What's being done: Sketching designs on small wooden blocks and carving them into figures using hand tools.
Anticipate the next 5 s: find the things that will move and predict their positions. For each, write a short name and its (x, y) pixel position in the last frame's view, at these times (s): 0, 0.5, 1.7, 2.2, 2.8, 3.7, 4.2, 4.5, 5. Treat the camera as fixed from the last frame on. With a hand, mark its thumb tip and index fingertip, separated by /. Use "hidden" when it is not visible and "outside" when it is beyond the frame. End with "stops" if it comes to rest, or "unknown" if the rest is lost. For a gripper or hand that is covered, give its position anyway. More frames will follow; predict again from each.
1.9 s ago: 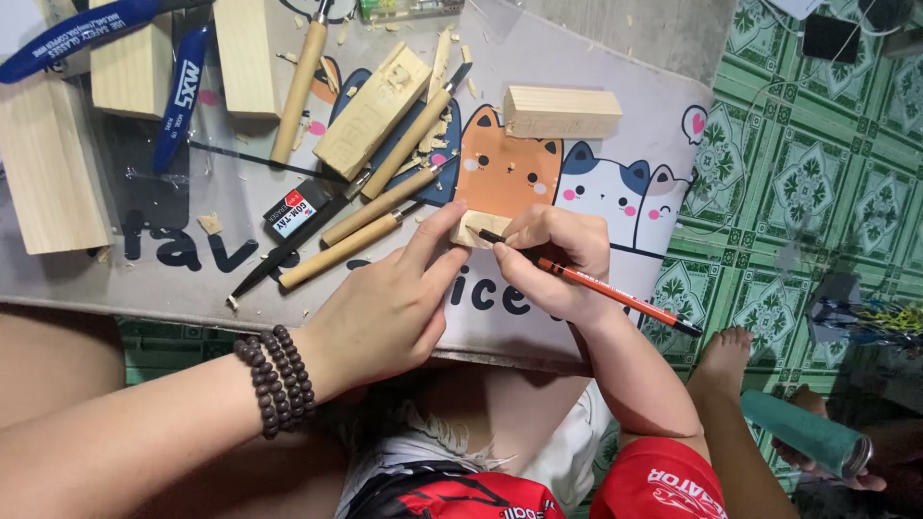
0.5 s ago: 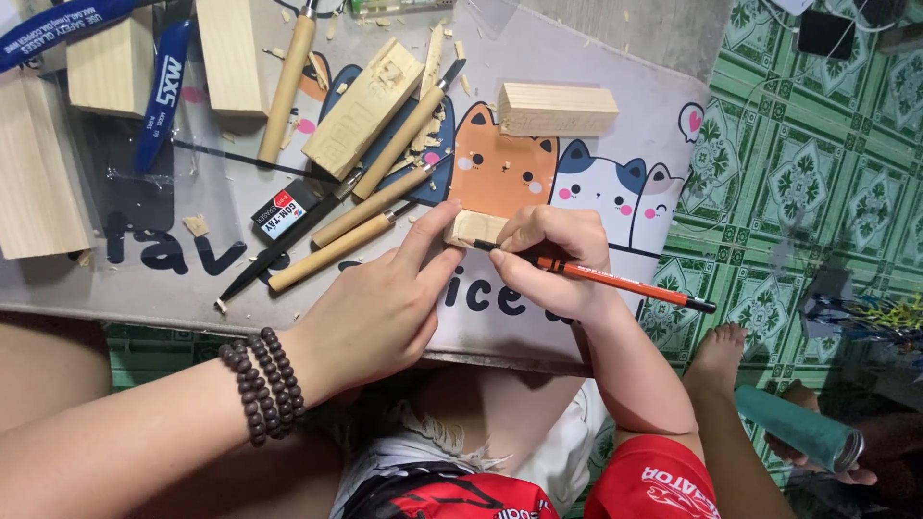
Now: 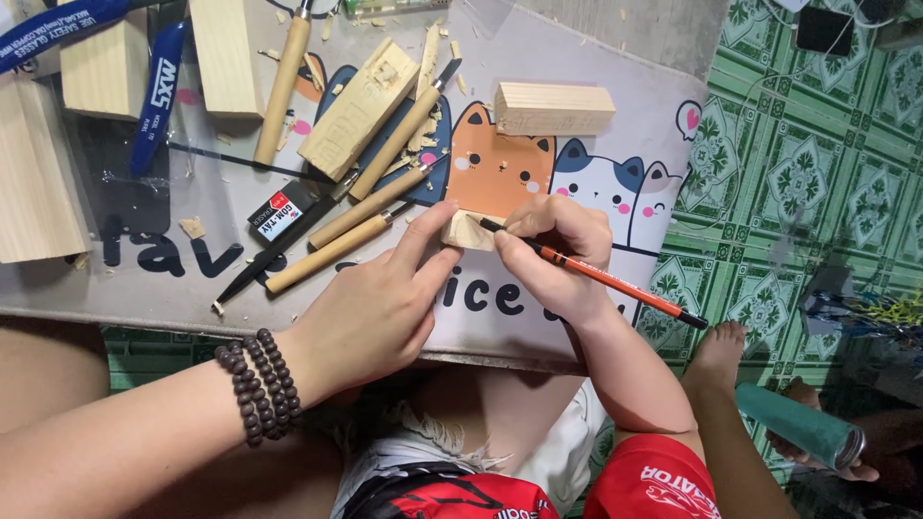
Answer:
small wooden block with a sketched circle: (477, 231) (497, 226) (495, 218) (490, 216) (474, 210) (470, 211) (469, 211) (471, 212) (474, 223)
left hand: (423, 301)/(450, 241) (437, 310)/(457, 262) (431, 313)/(471, 259) (436, 313)/(479, 261) (440, 318)/(474, 262) (440, 315)/(480, 256) (437, 315)/(479, 261) (413, 305)/(436, 264) (400, 303)/(426, 270)
right hand: (504, 240)/(524, 244) (513, 250)/(528, 248) (493, 267)/(514, 271) (510, 269)/(530, 267) (493, 278)/(515, 279) (492, 264)/(516, 271) (512, 256)/(532, 257) (501, 264)/(510, 258) (483, 260)/(500, 261)

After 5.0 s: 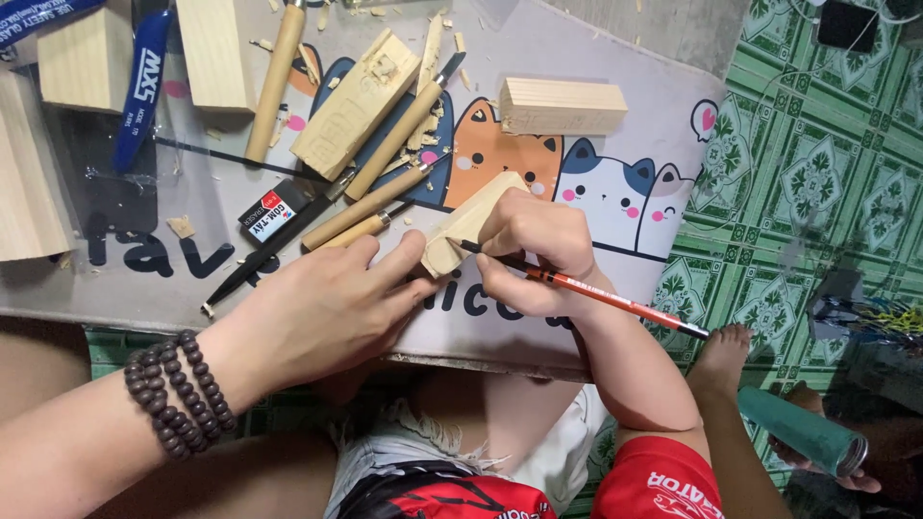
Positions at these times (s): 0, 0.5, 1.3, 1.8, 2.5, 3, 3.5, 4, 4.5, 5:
small wooden block with a sketched circle: (473, 222) (472, 221) (471, 222) (471, 224) (469, 223) (447, 253) (429, 265) (427, 267) (436, 269) (440, 269)
orange and black pencil: (581, 288) (594, 284) (589, 298) (592, 291) (588, 289) (592, 300) (550, 307) (554, 302) (573, 300) (585, 297)
left hand: (395, 303)/(423, 270) (396, 304)/(421, 271) (394, 303)/(422, 272) (395, 303)/(418, 273) (393, 304)/(419, 272) (387, 297)/(392, 273) (396, 280)/(420, 231) (397, 278)/(418, 239) (392, 274)/(422, 238) (400, 282)/(422, 239)
right hand: (481, 262)/(499, 264) (495, 264)/(512, 267) (484, 291)/(507, 295) (485, 284)/(511, 288) (480, 284)/(496, 287) (480, 291)/(499, 285) (450, 291)/(464, 288) (453, 293)/(477, 294) (466, 300)/(483, 298) (476, 296)/(496, 295)

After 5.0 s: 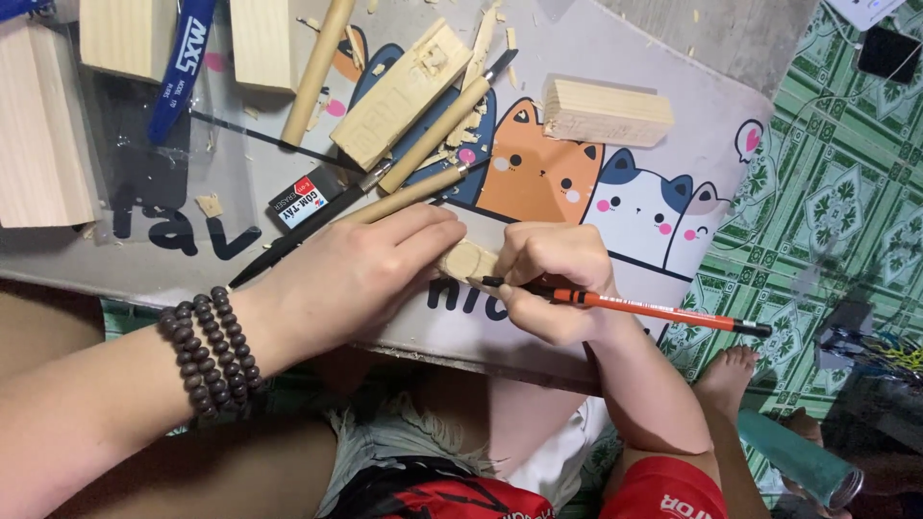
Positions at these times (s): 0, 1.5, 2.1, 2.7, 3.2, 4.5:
small wooden block with a sketched circle: (473, 262) (477, 267) (453, 275) stops
orange and black pencil: (623, 304) (605, 328) (562, 354) (567, 362) (582, 349) (587, 333)
left hand: (430, 272)/(456, 230) (435, 300)/(412, 256) (410, 300)/(403, 259) stops
right hand: (507, 293)/(529, 294) (509, 291)/(525, 291) (464, 301)/(478, 305) (450, 309)/(470, 323) (452, 315)/(483, 327) (475, 287)/(491, 300)

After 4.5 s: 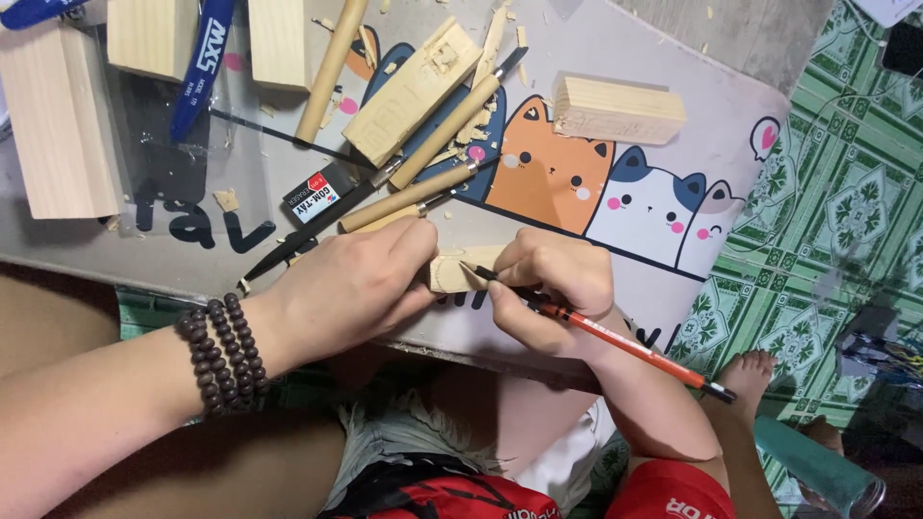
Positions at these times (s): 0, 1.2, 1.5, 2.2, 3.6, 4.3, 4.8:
small wooden block with a sketched circle: (470, 268) (492, 230) (488, 223) (486, 225) (483, 224) (483, 225) (490, 251)
orange and black pencil: (598, 332) (630, 325) (626, 334) (617, 336) (624, 324) (636, 329) (632, 316)
left hand: (426, 287)/(417, 257) (453, 296)/(491, 187) (469, 293)/(466, 142) (469, 285)/(466, 143) (460, 291)/(465, 145) (462, 292)/(462, 146) (478, 318)/(469, 172)
right hand: (488, 281)/(504, 295) (516, 297)/(544, 306) (521, 292)/(540, 303) (510, 303)/(531, 312) (517, 291)/(538, 300) (526, 287)/(549, 294) (536, 281)/(551, 266)

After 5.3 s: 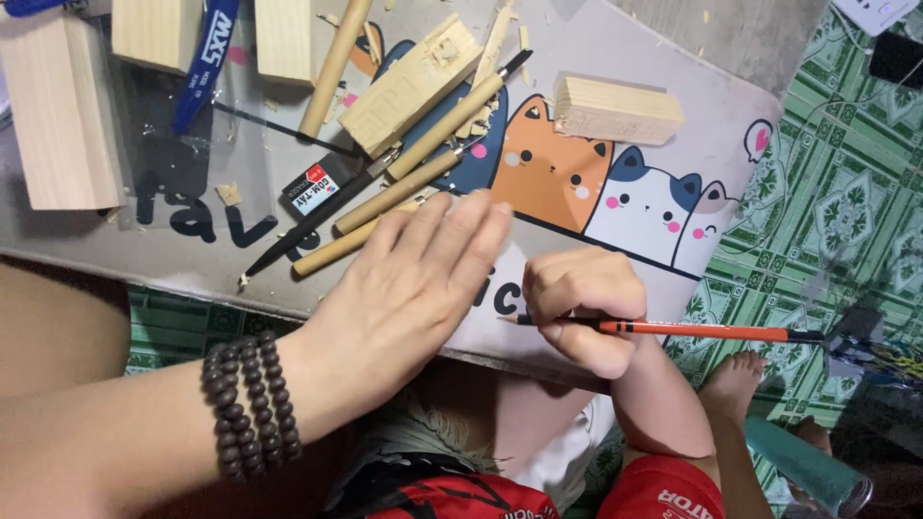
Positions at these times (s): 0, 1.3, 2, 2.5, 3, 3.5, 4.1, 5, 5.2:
small wooden block with a sketched circle: hidden (477, 278) (479, 277) (509, 242) (484, 245) (484, 245) (491, 244) stops
orange and black pencil: (668, 329) (648, 319) (650, 323) (646, 343) (583, 349) (578, 348) (590, 348) (603, 345) (604, 346)
left hand: (457, 293)/(494, 203) (448, 323)/(504, 203) (451, 328)/(501, 207) (439, 292)/(521, 203) (447, 288)/(434, 229) (448, 288)/(449, 225) (450, 287)/(445, 234) stops
right hand: (546, 332)/(549, 330) (495, 286)/(542, 313) (495, 292)/(539, 322) (499, 299)/(533, 308) (490, 273)/(522, 303) (488, 273)/(514, 300) (481, 289)/(515, 313) (490, 288)/(528, 313) (488, 288)/(529, 311)

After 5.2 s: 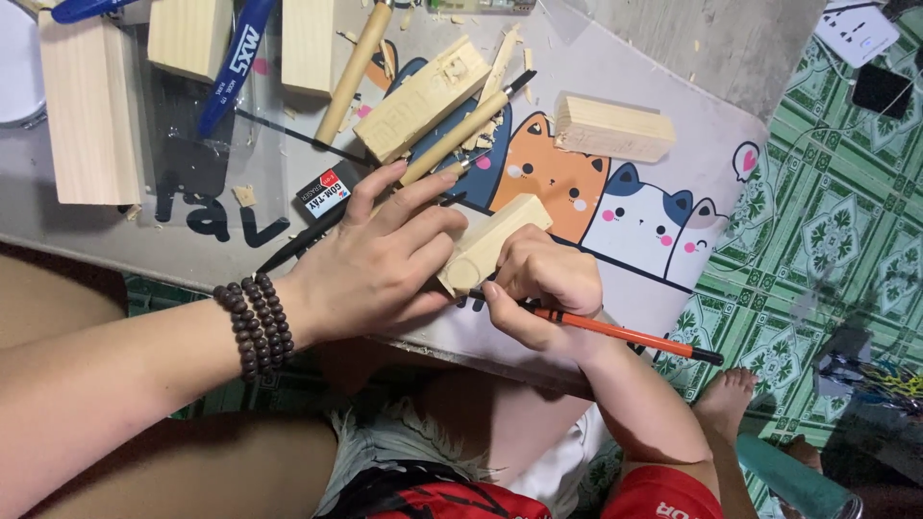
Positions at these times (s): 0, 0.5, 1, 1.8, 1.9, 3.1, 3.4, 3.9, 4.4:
small wooden block with a sketched circle: (493, 244) (512, 271) (536, 227) (540, 236) (531, 234) (518, 243) (504, 238) (508, 231) (517, 232)
orange and black pencil: (597, 327) (597, 296) (603, 484) stops
wooden-handled carving gouge: hidden hidden (449, 244) (478, 278) (477, 273) (452, 252) (467, 268) (479, 250) (481, 232)
left hand: (454, 288)/(446, 241) (454, 256)/(502, 253) (443, 208)/(514, 138) (478, 301)/(503, 278) (490, 295)/(511, 250) (453, 264)/(467, 236) (453, 295)/(477, 262) (470, 272)/(481, 253) (477, 262)/(524, 226)
right hand: (488, 286)/(527, 307) (562, 224)/(566, 201) (485, 249)/(519, 200) (513, 240)/(552, 184) (508, 247)/(530, 183) (472, 262)/(517, 197) (465, 259)/(496, 184) (470, 250)/(509, 188) (521, 239)/(526, 166)

